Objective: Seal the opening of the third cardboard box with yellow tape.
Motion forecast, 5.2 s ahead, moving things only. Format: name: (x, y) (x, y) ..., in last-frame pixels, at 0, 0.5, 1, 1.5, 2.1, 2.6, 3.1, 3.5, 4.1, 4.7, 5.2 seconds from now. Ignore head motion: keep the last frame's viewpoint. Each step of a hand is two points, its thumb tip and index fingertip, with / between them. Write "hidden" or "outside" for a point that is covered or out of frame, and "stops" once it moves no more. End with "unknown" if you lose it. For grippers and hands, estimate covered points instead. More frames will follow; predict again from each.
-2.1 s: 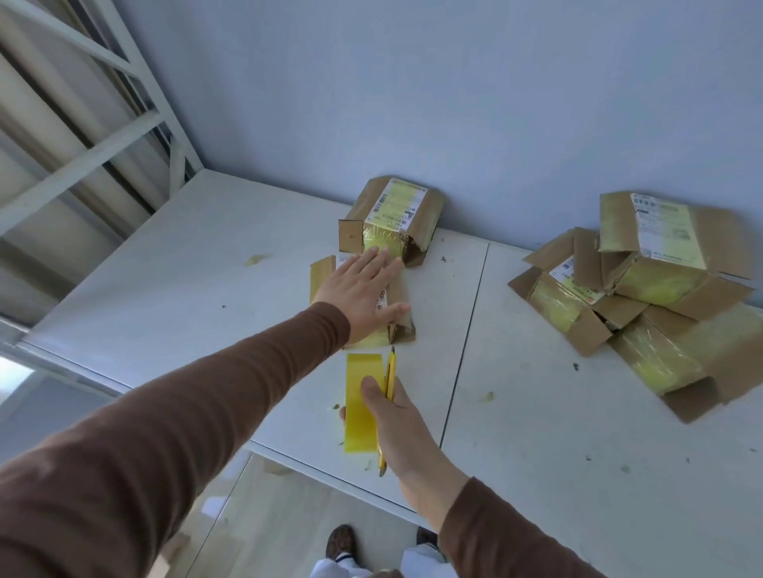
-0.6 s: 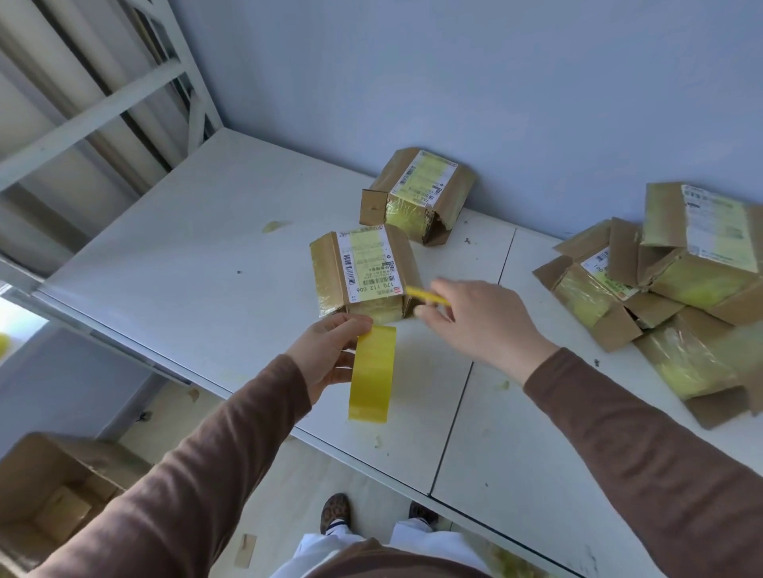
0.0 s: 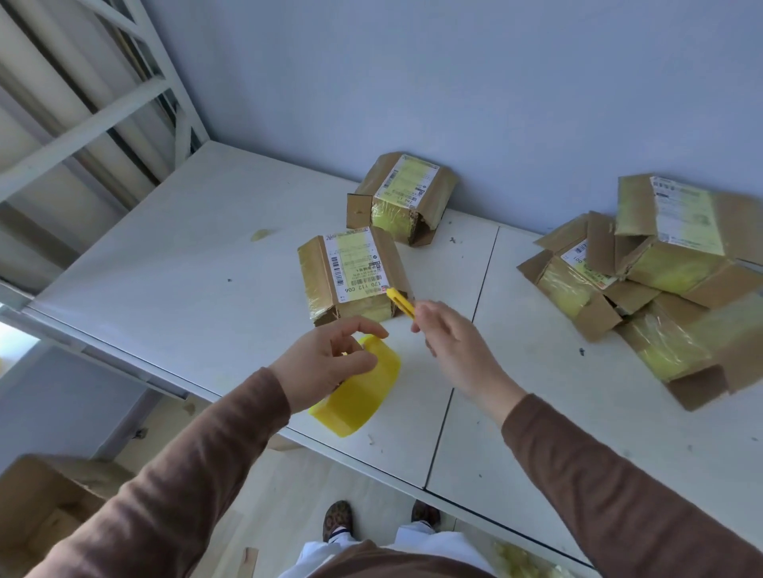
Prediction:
small cardboard box with label: (354, 277) (354, 277) (354, 277) (355, 272) (378, 273) (430, 281) (495, 310) (498, 307) (507, 305) (509, 306) (524, 315)
yellow tape roll: (356, 387) (387, 357) (384, 378) stops
yellow utility knife: (405, 305) (427, 368) (431, 430) stops
left hand: (376, 356)/(387, 339) (410, 366)/(415, 307) (410, 385)/(413, 348) (365, 308)/(360, 257) (345, 255)/(353, 262) (401, 247)/(406, 260) (456, 248)/(428, 235) (481, 312)/(453, 288) (490, 292)/(476, 279) (482, 299)/(494, 302) (501, 278)/(491, 294)
right hand: (411, 309)/(400, 317) (429, 362)/(435, 371) (443, 370)/(460, 379) (378, 303)/(375, 276) (406, 256)/(430, 252) (459, 275)/(470, 282) (553, 326)/(585, 329) (533, 317)/(539, 316) (536, 306)/(519, 297) (529, 309)/(515, 294) (586, 284)/(558, 288)

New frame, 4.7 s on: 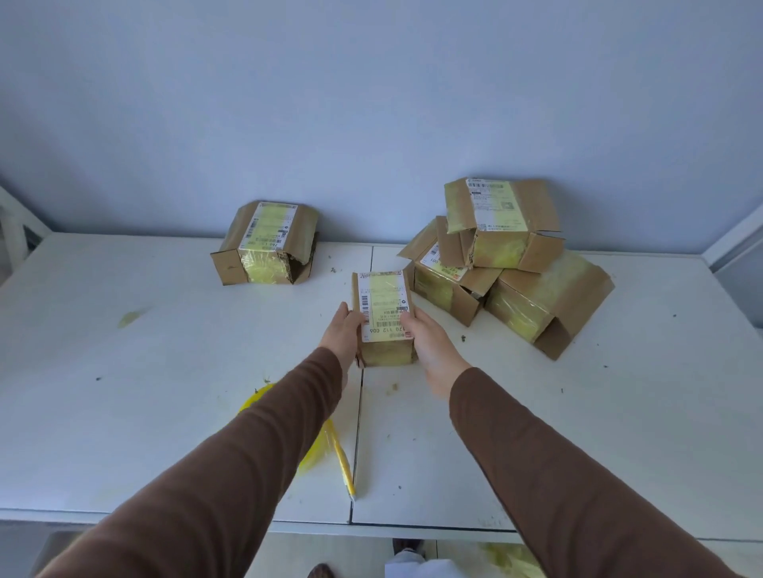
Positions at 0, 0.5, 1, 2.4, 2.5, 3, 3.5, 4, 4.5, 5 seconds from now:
small cardboard box with label: (384, 317) (389, 324) (400, 354) (417, 338) (420, 338) (421, 340) stops
yellow tape roll: (284, 427) (284, 427) (284, 427) (284, 427) (284, 427) (284, 427) (286, 435) (288, 456) (283, 462) (331, 469)
yellow utility knife: (340, 456) (340, 456) (340, 456) (340, 456) (340, 456) (340, 456) (345, 458) (330, 388) (351, 336) (384, 437)
left hand: (360, 318)/(370, 318) (359, 297)/(357, 314) (386, 349)/(362, 324) (410, 323)/(384, 301) (406, 322)/(380, 303) (408, 339)/(401, 313) (330, 433)/(308, 373) (322, 426)/(334, 386) (312, 395)/(307, 403) (350, 347)/(347, 369)
right hand: (401, 315)/(388, 305) (428, 282)/(416, 290) (419, 341)/(420, 316) (432, 304)/(446, 290) (441, 304)/(452, 289) (446, 317)/(451, 291) (330, 430)/(341, 410) (331, 392)/(331, 387) (346, 337)/(360, 356) (348, 416)/(354, 367)

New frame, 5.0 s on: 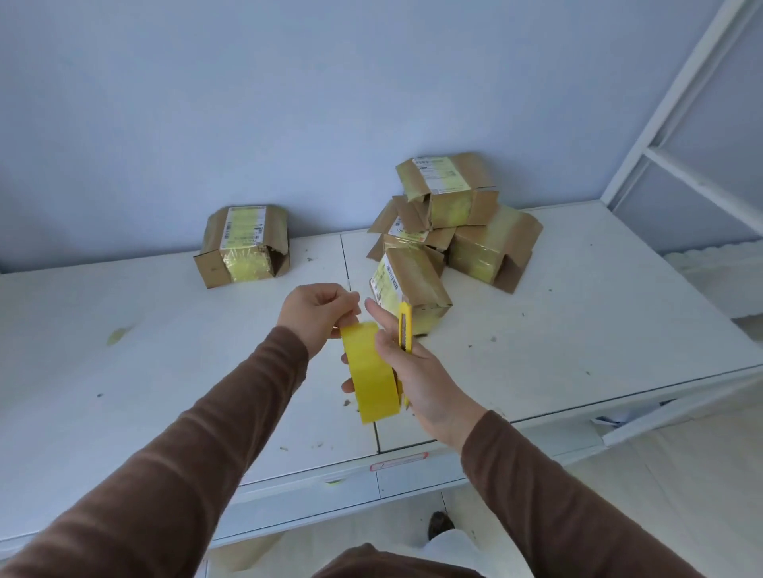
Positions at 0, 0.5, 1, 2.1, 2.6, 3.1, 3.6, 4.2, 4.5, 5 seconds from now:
small cardboard box with label: (411, 286) (411, 286) (406, 291) (392, 292) (384, 285) (379, 286) (382, 272) (381, 299) (395, 290) (401, 283)
yellow tape roll: (370, 372) (515, 306) (497, 343) (469, 313) (406, 214) (393, 210) (465, 275) (449, 253) (470, 311) (462, 328)
yellow utility knife: (405, 340) (531, 278) (496, 307) (467, 268) (418, 173) (416, 194) (466, 241) (472, 251) (477, 290) (472, 316)
left hand: (355, 295)/(356, 314) (448, 218)/(442, 225) (411, 231)/(409, 238) (370, 259)/(384, 275) (382, 264)/(337, 241) (393, 289)/(336, 241) (400, 275)/(358, 263) (385, 271)/(373, 251) (402, 310)/(384, 252) (398, 303)/(420, 279)
right hand: (374, 330)/(366, 301) (479, 263)/(472, 242) (461, 314)/(451, 303) (441, 289)/(431, 289) (389, 182)/(375, 179) (383, 197)/(370, 180) (438, 257)/(416, 246) (439, 261)/(431, 257) (450, 289)/(441, 307) (447, 307)/(435, 324)

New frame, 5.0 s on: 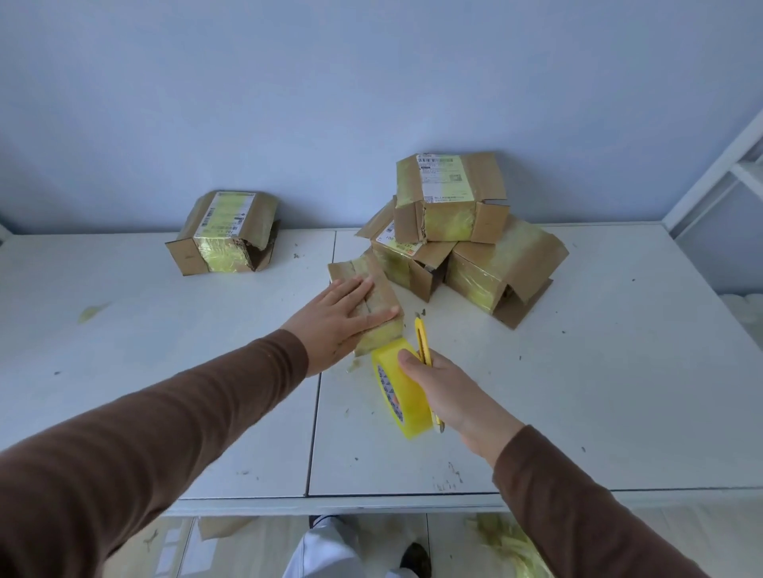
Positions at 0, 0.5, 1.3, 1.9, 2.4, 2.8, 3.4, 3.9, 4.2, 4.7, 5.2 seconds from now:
yellow tape roll: (402, 386) (382, 392) (382, 394) (380, 390) (378, 385) (362, 395) (339, 399) (262, 359) (194, 370) (203, 372) (203, 372)
yellow utility knife: (428, 367) (412, 384) (435, 338) (405, 326) (417, 332) (393, 316) (359, 338) (312, 389) (243, 389) (247, 386) (253, 383)
left hand: (362, 328)/(392, 303) (337, 332)/(333, 287) (368, 343)/(379, 355) (372, 340)/(372, 344) (370, 338)/(372, 342) (374, 343)/(374, 348) (354, 370)/(362, 348) (283, 361)/(255, 310) (243, 366)/(221, 315) (199, 306)/(265, 305) (275, 297)/(322, 305)
right hand: (405, 348)/(394, 362) (380, 364)/(371, 368) (411, 337)/(429, 344) (408, 327)/(408, 323) (429, 313)/(436, 327) (408, 322)/(385, 312) (352, 347)/(343, 326) (302, 353)/(306, 357) (257, 372)/(245, 387) (305, 322)/(299, 298) (386, 294)/(381, 294)

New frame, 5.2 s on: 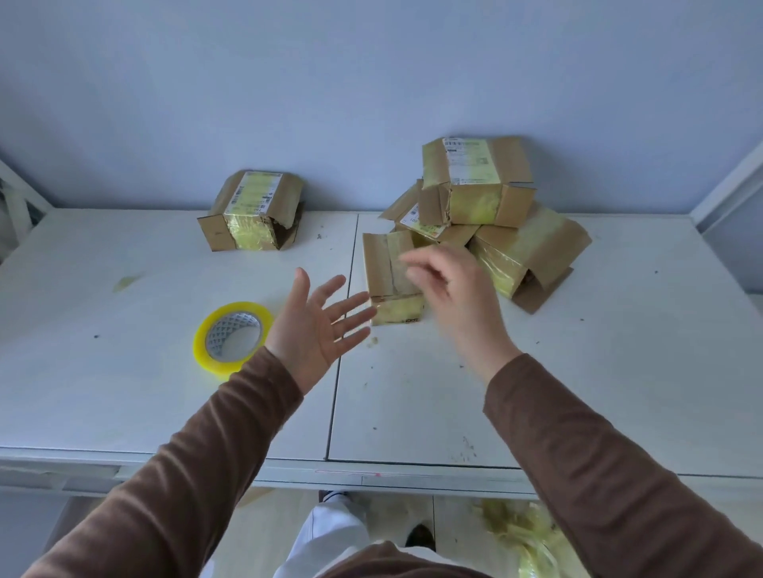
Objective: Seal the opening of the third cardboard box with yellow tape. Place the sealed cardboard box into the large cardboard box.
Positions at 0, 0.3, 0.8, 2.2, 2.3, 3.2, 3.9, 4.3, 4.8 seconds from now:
small cardboard box with label: (391, 277) (391, 277) (395, 276) (396, 307) (396, 305) (402, 311) (260, 384) outside outside
left hand: (305, 267)/(347, 280) (356, 280)/(355, 274) (403, 286)/(396, 257) (361, 290)/(379, 298) (358, 286)/(376, 291) (392, 310)/(403, 303) (232, 373)/(249, 343) outside outside
right hand: (412, 268)/(407, 268) (475, 298)/(464, 313) (409, 294)/(404, 275) (417, 294)/(427, 276) (419, 292)/(424, 276) (406, 305)/(427, 291) (289, 358)/(290, 323) outside/(56, 543) outside

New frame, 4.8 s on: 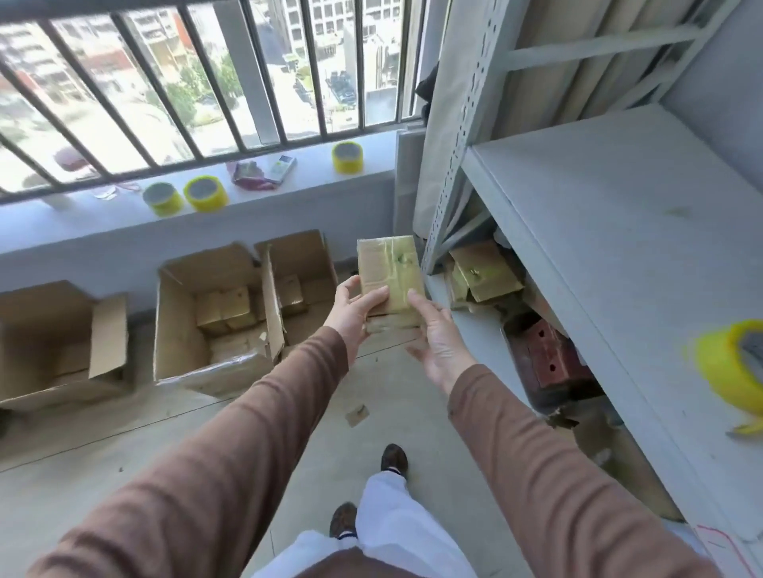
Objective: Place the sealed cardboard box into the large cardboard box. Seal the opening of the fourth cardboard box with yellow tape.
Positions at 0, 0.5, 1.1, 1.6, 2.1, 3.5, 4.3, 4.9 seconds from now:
small cardboard box with label: (391, 281) (329, 264) (303, 256) (311, 279) (312, 285) hidden hidden hidden
left hand: (390, 294)/(369, 279) (325, 267)/(314, 270) (303, 265)/(299, 272) (314, 283)/(314, 286) (313, 290)/(318, 298) (342, 139)/(345, 143) outside outside
right hand: (404, 292)/(414, 300) (338, 272)/(343, 276) (304, 253)/(316, 264) (319, 289)/(323, 291) (315, 290)/(321, 294) (373, 145)/(379, 149) outside outside

